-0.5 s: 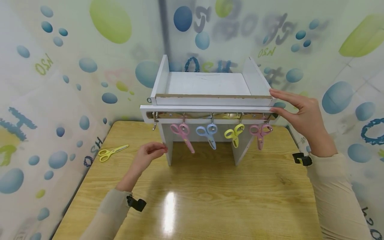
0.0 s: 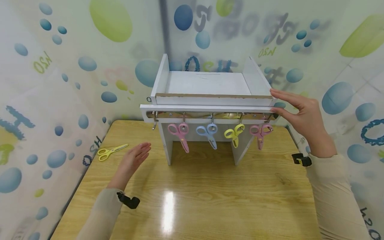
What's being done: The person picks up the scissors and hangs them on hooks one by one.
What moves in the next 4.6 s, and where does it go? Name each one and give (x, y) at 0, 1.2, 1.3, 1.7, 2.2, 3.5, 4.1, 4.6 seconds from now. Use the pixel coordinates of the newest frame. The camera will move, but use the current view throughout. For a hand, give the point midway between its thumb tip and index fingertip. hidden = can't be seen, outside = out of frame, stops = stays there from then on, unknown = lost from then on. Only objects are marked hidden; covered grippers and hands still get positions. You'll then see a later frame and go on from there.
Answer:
yellow scissors: (111, 151) (111, 151) (111, 151) (112, 150) (113, 149) (118, 145) (113, 119) (122, 124)
left hand: (141, 143) (106, 155) (107, 153) (111, 148) (112, 149) (118, 151) (117, 129) (127, 138)

